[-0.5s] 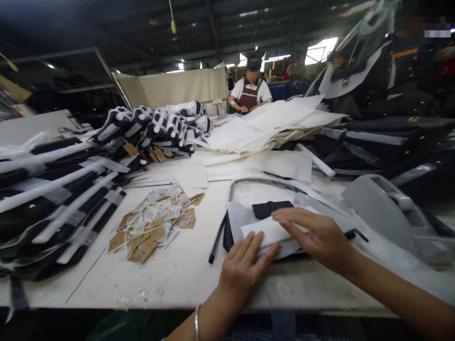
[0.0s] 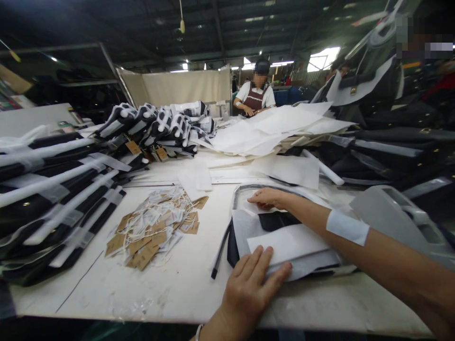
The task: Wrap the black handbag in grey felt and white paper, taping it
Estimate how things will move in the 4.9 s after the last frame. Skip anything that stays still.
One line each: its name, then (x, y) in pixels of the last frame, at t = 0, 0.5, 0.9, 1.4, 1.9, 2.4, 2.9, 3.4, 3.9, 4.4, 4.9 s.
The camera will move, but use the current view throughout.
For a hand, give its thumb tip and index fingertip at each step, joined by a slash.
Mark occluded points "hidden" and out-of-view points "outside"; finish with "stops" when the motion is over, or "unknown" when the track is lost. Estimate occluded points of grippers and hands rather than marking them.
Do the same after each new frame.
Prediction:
translucent wrapping strip: (249, 201) (240, 189) (259, 242) (266, 252) (266, 250) (265, 242) stops
left hand: (274, 275)/(290, 267) (277, 273)/(290, 264) (276, 272)/(284, 265) (267, 275)/(271, 261) (259, 270)/(271, 257) (265, 276)/(273, 256) (267, 275)/(278, 266) (266, 273)/(277, 266) (271, 276)/(278, 266) (272, 272)/(277, 266) (269, 275)/(277, 266)
right hand: (247, 200)/(252, 204) (239, 189)/(240, 190) (276, 263)/(262, 265) (294, 283)/(279, 286) (298, 317)/(279, 315) (289, 268)/(274, 261) (300, 286)/(283, 278) (311, 333)/(286, 321) (281, 234)/(272, 219) (252, 219)/(249, 224) outside/(298, 325)

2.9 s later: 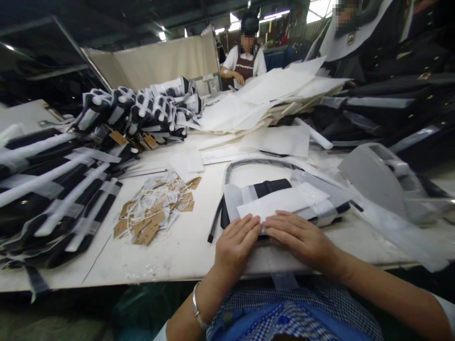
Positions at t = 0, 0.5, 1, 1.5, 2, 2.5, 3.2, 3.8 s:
translucent wrapping strip: (252, 207) (252, 207) (252, 207) (252, 207) (252, 207) (266, 261) (261, 225) (254, 215)
left hand: (253, 235)/(263, 227) (253, 234)/(262, 227) (256, 235)/(263, 227) (255, 232)/(262, 227) (254, 235)/(262, 227) (256, 234)/(264, 227) (256, 237)/(261, 230) (249, 240)/(257, 234)
right hand: (281, 240)/(266, 235) (292, 274)/(272, 268) (266, 200)/(257, 189) (242, 191)/(241, 197) (301, 285)/(281, 269) (292, 313)/(273, 304) (263, 211)/(253, 216) (251, 207)/(251, 211)

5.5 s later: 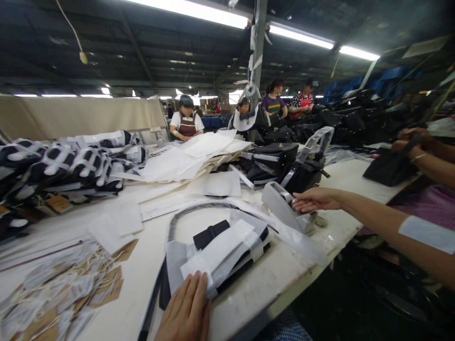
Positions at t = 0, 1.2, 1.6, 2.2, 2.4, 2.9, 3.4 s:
piece of clear tape: hidden (313, 230) (271, 246) (202, 273) stops
right hand: (294, 191)/(297, 202) (335, 238)/(318, 239) unknown

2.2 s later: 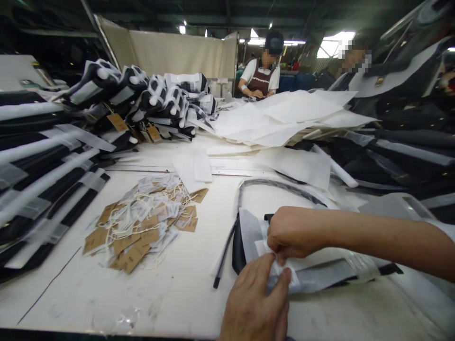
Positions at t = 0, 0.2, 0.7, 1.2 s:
right hand: (280, 261)/(281, 257) (278, 252)/(278, 253) (279, 258)/(281, 248) (272, 254)/(271, 233)

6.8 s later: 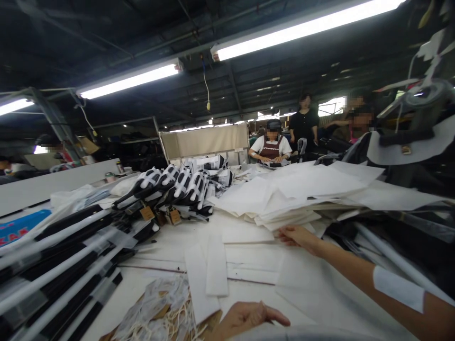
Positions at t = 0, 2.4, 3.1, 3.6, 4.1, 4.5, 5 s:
stack of white paper sheets: (299, 192) (290, 201) (290, 201) (290, 201) (272, 212) (278, 228) (281, 230)

